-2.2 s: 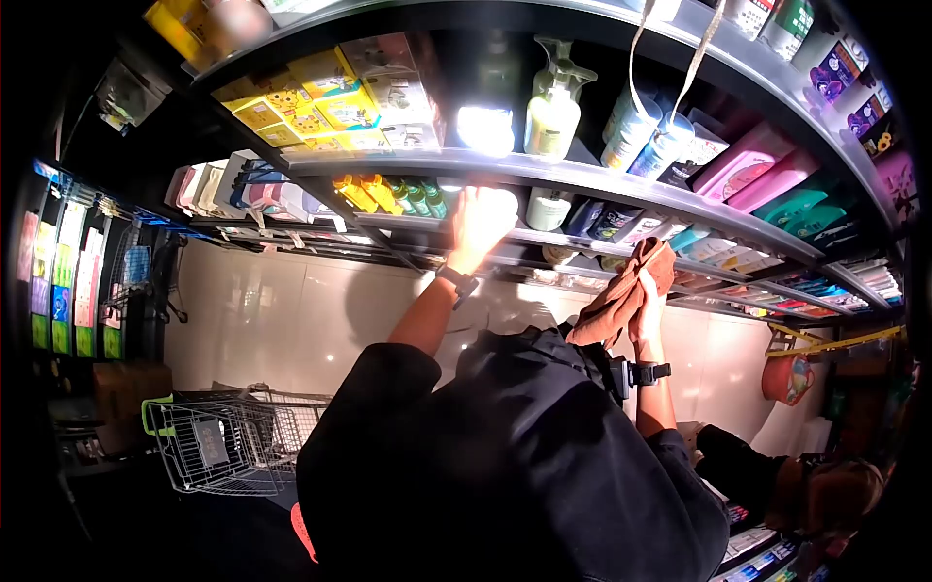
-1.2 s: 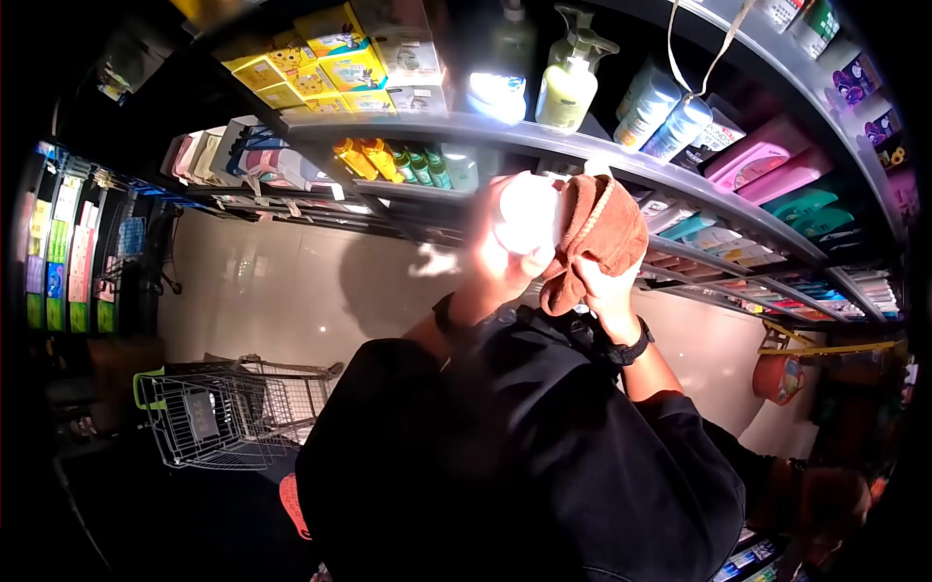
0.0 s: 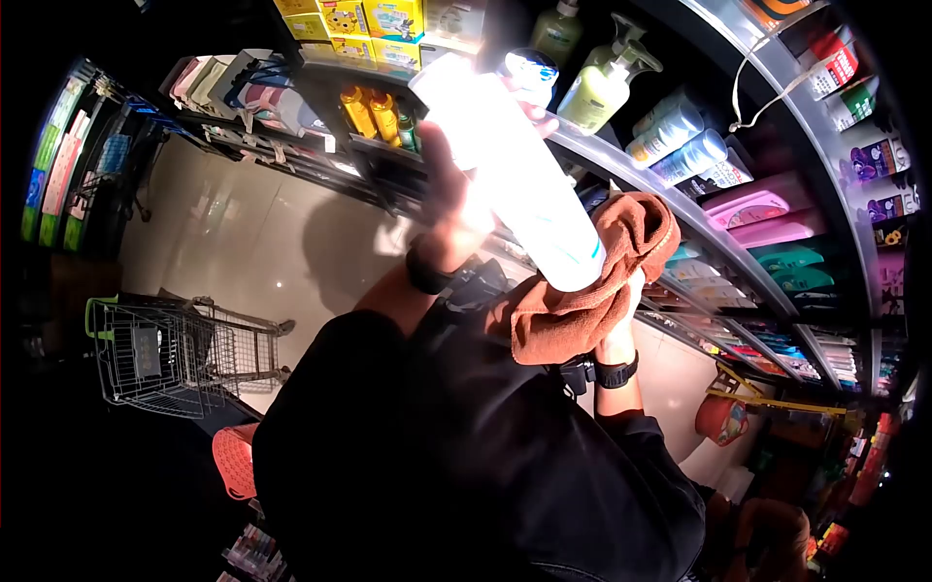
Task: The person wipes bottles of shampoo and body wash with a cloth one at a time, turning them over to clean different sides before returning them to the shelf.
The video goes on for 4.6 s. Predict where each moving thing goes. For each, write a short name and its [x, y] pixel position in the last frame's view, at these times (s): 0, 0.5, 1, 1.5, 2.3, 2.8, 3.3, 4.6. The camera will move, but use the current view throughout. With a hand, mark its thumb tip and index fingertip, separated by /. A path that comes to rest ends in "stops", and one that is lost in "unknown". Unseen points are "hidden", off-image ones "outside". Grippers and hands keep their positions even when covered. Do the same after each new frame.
brown cloth: [600, 284] [574, 262] [589, 234] [583, 252] [590, 256] [586, 268] [580, 263] [654, 341]
white bottle with teal logo: [513, 175] [545, 175] [533, 179] [535, 186] [544, 186] [542, 193] [517, 196] [652, 296]
left hand: [421, 119]/[513, 89] [527, 178]/[530, 146] [520, 195]/[517, 149] [508, 207]/[538, 165] [534, 225]/[521, 164] [494, 184]/[535, 167] [474, 167]/[523, 139] [656, 291]/[660, 236]
right hand: [627, 281]/[597, 234] [547, 281]/[587, 222] [561, 248]/[600, 193] [562, 260]/[590, 205] [560, 274]/[608, 206] [557, 283]/[599, 222] [563, 270]/[586, 212] [645, 362]/[655, 285]

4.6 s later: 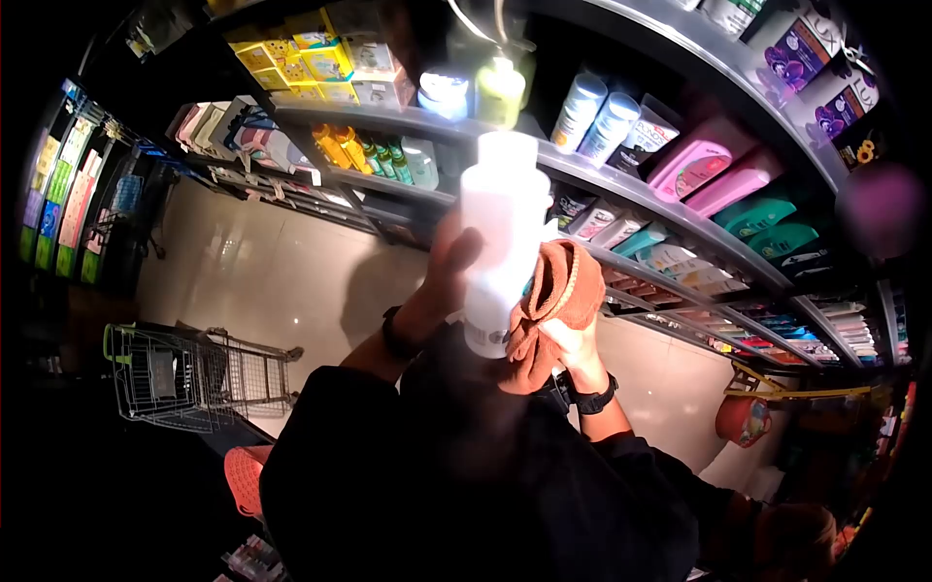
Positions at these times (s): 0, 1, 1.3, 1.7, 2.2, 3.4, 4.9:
brown cloth: [556, 303] [602, 355] [602, 343] [586, 350] [605, 346] [743, 341] [669, 370]
white bottle with teal logo: [499, 240] [563, 320] [551, 309] [533, 298] [565, 281] [690, 281] [625, 305]
left hand: [476, 227]/[516, 188] [546, 345]/[547, 262] [567, 362]/[529, 271] [516, 306]/[529, 260] [585, 333]/[551, 246] [692, 493]/[708, 498] [622, 313]/[628, 227]
right hand: [538, 321]/[557, 248] [582, 362]/[597, 325] [576, 365]/[590, 329] [580, 350]/[593, 312] [580, 368]/[596, 323] [621, 426]/[640, 375] [646, 388]/[658, 338]

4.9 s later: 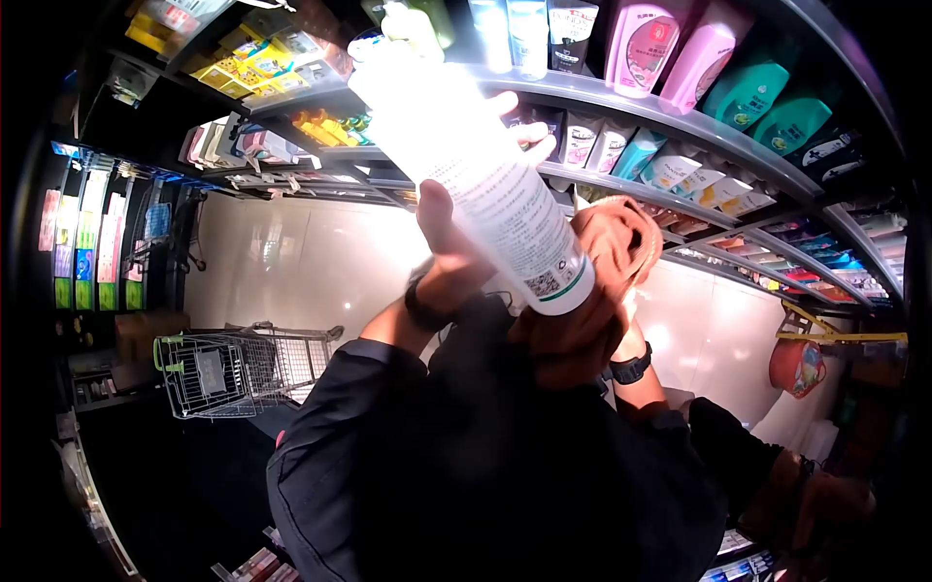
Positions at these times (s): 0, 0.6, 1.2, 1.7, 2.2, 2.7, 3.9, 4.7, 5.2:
brown cloth: [600, 274] [629, 284] [577, 226] [600, 214] [553, 234] [613, 207] [609, 195] [546, 218] [528, 215]
white bottle with teal logo: [478, 182] [495, 161] [490, 146] [532, 195] [493, 181] [531, 218] [476, 185] [384, 149] [382, 119]
left hand: [414, 178]/[490, 99] [469, 159]/[516, 112] [529, 206]/[519, 133] [540, 237]/[525, 169] [515, 228]/[482, 170] [543, 268]/[522, 194] [454, 200]/[448, 147] [398, 146]/[392, 138] [410, 124]/[394, 117]
right hand: [565, 299]/[577, 230] [570, 288]/[578, 227] [546, 250]/[553, 208] [584, 227]/[574, 210] [518, 274]/[540, 211] [589, 224]/[604, 162] [615, 202]/[571, 186] [562, 205]/[551, 195] [537, 203]/[559, 187]

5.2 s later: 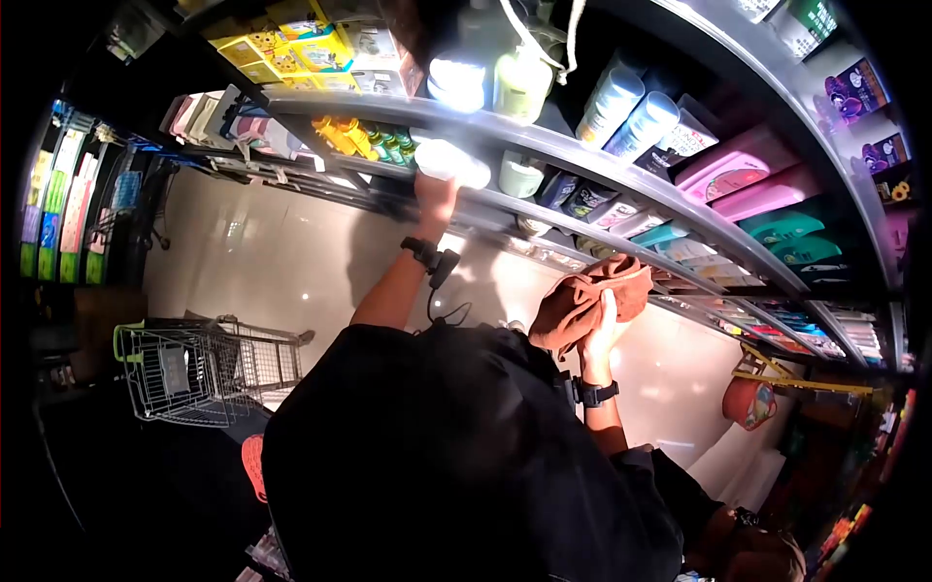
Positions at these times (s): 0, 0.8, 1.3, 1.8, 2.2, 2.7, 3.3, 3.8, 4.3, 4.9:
brown cloth: [588, 300] [569, 298] [550, 285] [532, 277] [495, 245] [440, 216] [479, 278] [509, 297] [462, 277] [415, 230]
white bottle with green label: [430, 150] [430, 150] [425, 151] [422, 164] [357, 187] [396, 202] [361, 179] [399, 191] [416, 170] [417, 172]
left hand: [470, 170]/[451, 155] [479, 162]/[452, 155] [435, 147]/[408, 133] [431, 171]/[410, 146] [320, 161]/[319, 130] [365, 240]/[356, 155] [216, 161]/[294, 92] [322, 179]/[391, 129] [360, 153]/[422, 120] [370, 211]/[413, 155]
right hand: [602, 294]/[617, 275] [587, 292]/[603, 274] [569, 276]/[579, 258] [547, 265]/[572, 244] [499, 240]/[527, 208] [392, 255]/[457, 175] [443, 292]/[481, 233] [462, 276]/[498, 237] [437, 308]/[469, 236] [394, 259]/[427, 182]

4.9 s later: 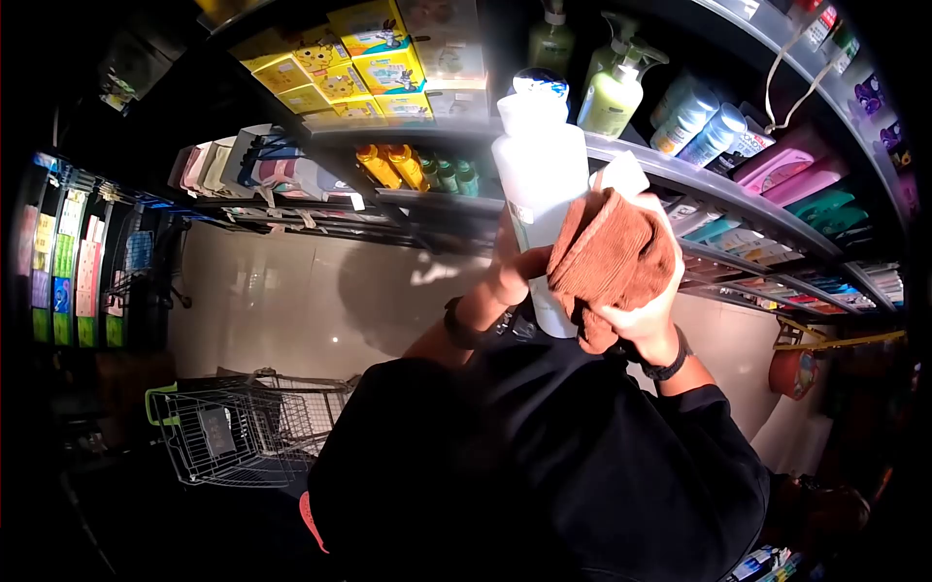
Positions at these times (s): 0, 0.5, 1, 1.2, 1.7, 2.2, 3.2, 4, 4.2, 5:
brown cloth: [609, 259] [616, 248] [610, 267] [628, 274] [716, 275] [742, 358] [761, 339] [757, 326] [740, 315] [758, 312]
white bottle with green label: [542, 196] [540, 220] [569, 174] [593, 173] [682, 207] [712, 273] [745, 284] [700, 325] [710, 321] [698, 310]
left hand: [551, 242]/[558, 178] [552, 282]/[529, 186] [566, 235]/[539, 173] [610, 230]/[578, 179] [707, 258]/[673, 166] [734, 318]/[714, 244] [765, 343]/[752, 254] [711, 350]/[739, 293] [721, 352]/[734, 281] [724, 323]/[734, 275]
right hand: [589, 292]/[613, 208] [589, 261]/[616, 196] [570, 299]/[628, 217] [577, 298]/[631, 223] [698, 297]/[722, 228] [709, 376]/[757, 315] [747, 356]/[773, 297] [768, 309]/[765, 269] [748, 297]/[746, 265] [752, 322]/[772, 285]

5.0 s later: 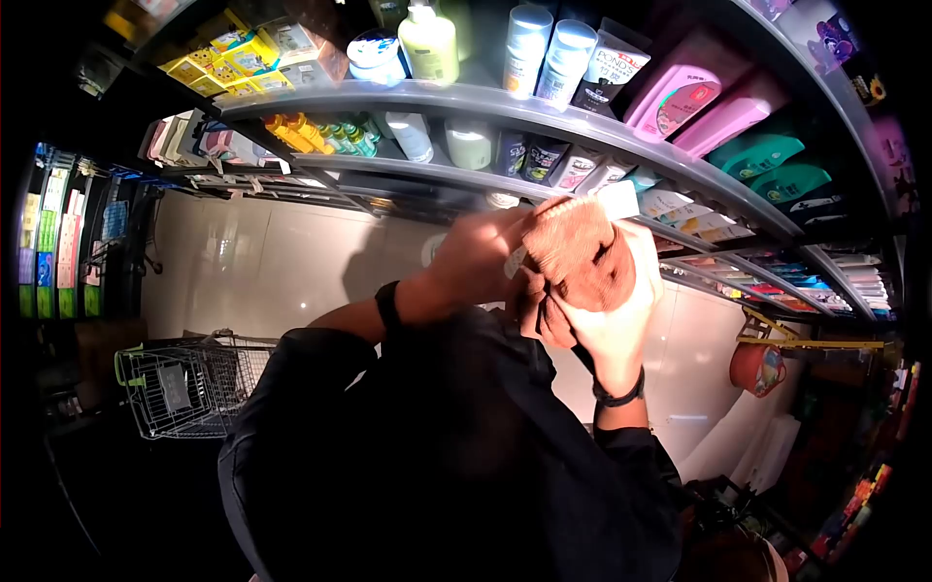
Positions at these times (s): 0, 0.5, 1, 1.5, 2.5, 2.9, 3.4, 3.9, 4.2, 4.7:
brown cloth: [577, 262] [571, 242] [638, 287] [609, 275] [529, 256] [497, 244] [456, 230] [417, 226] [401, 215] [306, 201]
white bottle with green label: [513, 259] [451, 185] [507, 206] [445, 227] [363, 133] [367, 135] [371, 135] [371, 135] [371, 135] hidden
small green bottle with teal cap: [360, 141] [360, 141] [360, 141] [360, 141] [360, 141] [360, 141] [360, 141] [355, 137] [335, 140] [324, 138]
left hand: [543, 277]/[551, 214] [471, 228]/[455, 107] [454, 161]/[511, 127] [463, 240]/[450, 185] [381, 124]/[357, 119] [383, 125]/[359, 121] [346, 129]/[331, 121] [335, 129]/[324, 126] [300, 129]/[297, 123] [239, 125]/[262, 102]
right hand: [566, 276]/[601, 224] [569, 237]/[588, 201] [618, 243]/[638, 209] [633, 248]/[622, 233] [555, 230]/[570, 219] unknown

